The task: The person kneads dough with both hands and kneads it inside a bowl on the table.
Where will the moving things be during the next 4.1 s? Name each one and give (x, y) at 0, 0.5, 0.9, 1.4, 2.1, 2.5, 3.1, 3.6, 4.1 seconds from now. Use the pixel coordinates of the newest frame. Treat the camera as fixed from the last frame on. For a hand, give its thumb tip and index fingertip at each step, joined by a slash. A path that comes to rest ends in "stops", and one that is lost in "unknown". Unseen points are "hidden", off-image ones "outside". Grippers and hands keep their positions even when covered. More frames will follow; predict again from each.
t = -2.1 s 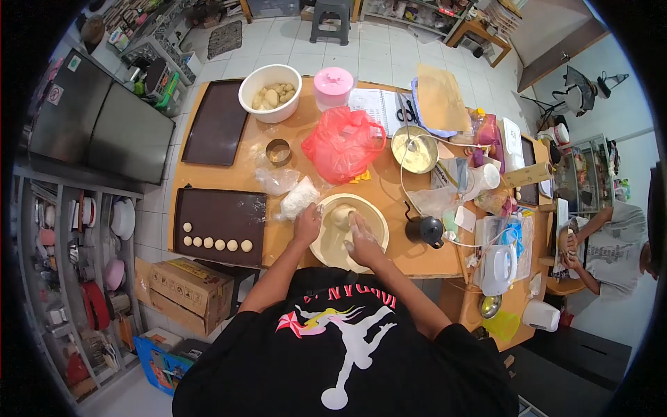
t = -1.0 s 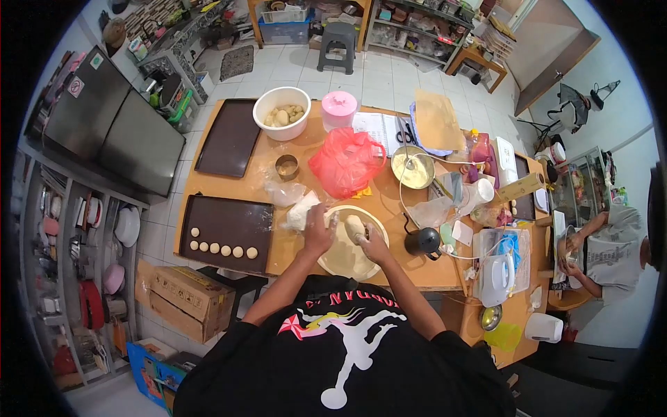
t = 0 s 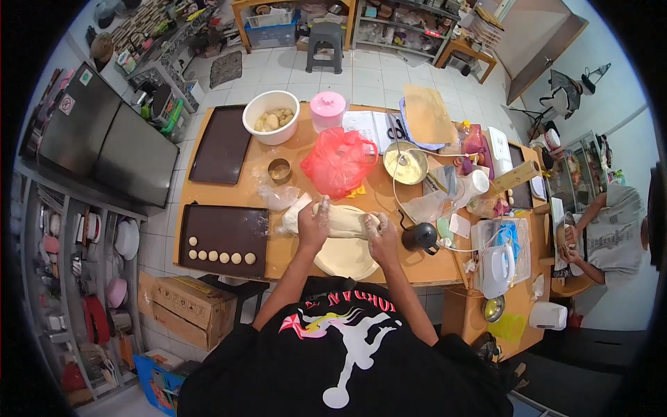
large lump of pale dough: (346, 222) (351, 224) (338, 213) (348, 218) (347, 225) (347, 222) (346, 222) (339, 219) (328, 220)
left hand: (327, 200)/(330, 208) (336, 203)/(353, 201) (323, 202)/(336, 203) (334, 201)/(349, 210) (330, 207)/(349, 202) (332, 208)/(343, 207) (336, 200)/(338, 213) (318, 201)/(332, 200) (312, 202)/(325, 204)
right hand: (368, 218)/(369, 217) (367, 201)/(359, 202) (345, 219)/(352, 208) (358, 207)/(361, 210) (364, 199)/(348, 200) (360, 202)/(358, 204) (357, 205)/(359, 211) (352, 206)/(348, 212) (342, 217)/(344, 214)

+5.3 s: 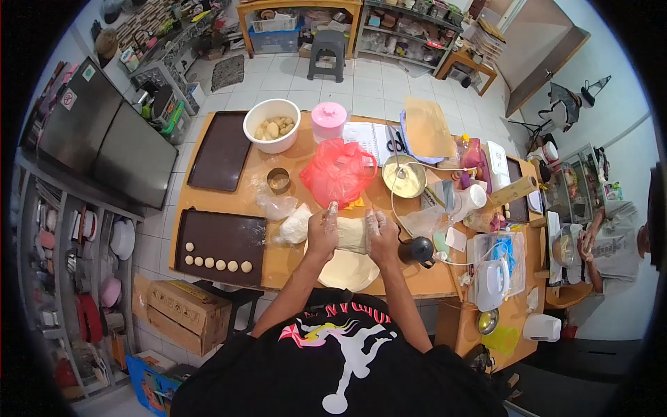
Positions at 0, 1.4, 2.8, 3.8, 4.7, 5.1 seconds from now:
large lump of pale dough: (351, 234) (351, 228) (342, 221) (352, 227) (343, 227) (349, 236)
left hand: (333, 207)/(338, 215) (334, 201)/(346, 213) (323, 207)/(333, 209) (326, 204)/(342, 202) (322, 209)/(336, 214) (335, 209)/(346, 221)
right hand: (370, 213)/(371, 223) (357, 217)/(357, 217) (345, 218)/(356, 210) (372, 205)/(355, 207) (384, 206)/(359, 213) (360, 217)/(353, 224)

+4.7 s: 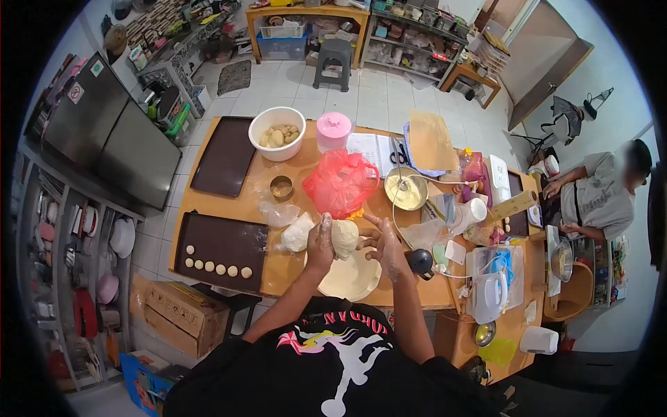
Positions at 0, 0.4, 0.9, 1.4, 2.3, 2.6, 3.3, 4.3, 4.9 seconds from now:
large lump of pale dough: (345, 238) (350, 247) (358, 251) (346, 245) (347, 228) (350, 239) (351, 241) (334, 241) (354, 229)
left hand: (324, 219)/(338, 224) (337, 219)/(348, 232) (346, 221)/(366, 223) (328, 217)/(346, 229) (343, 221)/(340, 217) (344, 219)/(344, 228) (337, 217)/(348, 220) (316, 216)/(331, 221) (332, 215)/(338, 208)
right hand: (385, 218)/(360, 224) (362, 229)/(355, 235) (374, 224)/(357, 227) (362, 230)/(357, 237) (358, 232)/(362, 226) (360, 227)/(361, 225) (370, 219)/(360, 217) (355, 231)/(352, 228) (366, 230)/(364, 216)

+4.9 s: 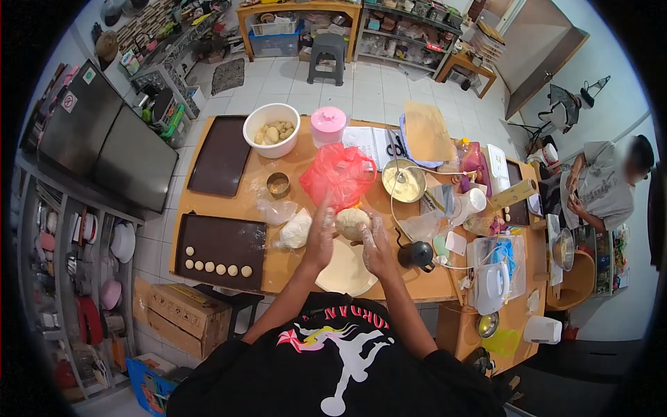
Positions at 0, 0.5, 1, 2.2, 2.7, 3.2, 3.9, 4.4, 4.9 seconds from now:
large lump of pale dough: (351, 224) (345, 237) (351, 242) (350, 235) (345, 239) (342, 239) (353, 232) (353, 238) (350, 242)
left hand: (329, 211)/(334, 203) (322, 205)/(331, 221) (337, 208)/(359, 206) (341, 217)/(351, 218) (337, 216)/(343, 216) (327, 220)/(336, 220) (339, 217)/(344, 208) (337, 213)/(347, 217) (337, 225)/(351, 226)
right hand: (364, 224)/(361, 210) (363, 218)/(359, 227) (376, 212)/(353, 209) (361, 225)/(354, 220) (365, 210)/(344, 212) (361, 208)/(364, 196) (363, 231)/(363, 219) (370, 217)/(361, 221) (363, 220)/(358, 214)

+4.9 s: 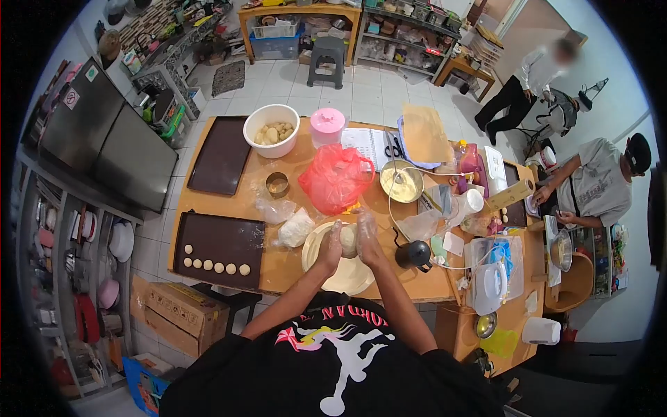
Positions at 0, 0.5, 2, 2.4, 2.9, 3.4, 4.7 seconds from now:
large lump of pale dough: (348, 240) (339, 236) (337, 227) (348, 236) (343, 236) (347, 242) (344, 261)
left hand: (335, 223)/(349, 225) (327, 212)/(337, 225) (320, 209)/(333, 210) (336, 219)/(354, 219) (329, 221)/(342, 222) (345, 218)/(345, 222) (312, 241)/(305, 243)
right hand: (360, 218)/(356, 212) (346, 219)/(346, 223) (351, 217)/(351, 222) (365, 214)/(351, 215) (352, 219)/(359, 215) (351, 222)/(337, 226) (334, 256)/(336, 263)

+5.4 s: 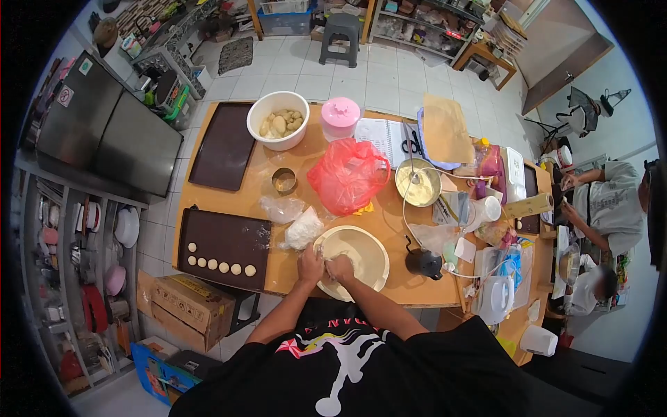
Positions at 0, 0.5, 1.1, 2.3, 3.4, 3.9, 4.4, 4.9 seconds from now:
large lump of pale dough: (336, 263) (340, 261) (343, 265) (358, 258) (344, 254) (360, 252) (363, 279) (344, 269)
right hand: (326, 259)/(333, 269) (334, 243)/(331, 253) (339, 247)/(329, 249) (341, 277)/(348, 275) (337, 233)/(329, 236) (351, 250)/(357, 245) (354, 285)/(355, 281) (339, 268)/(344, 263)

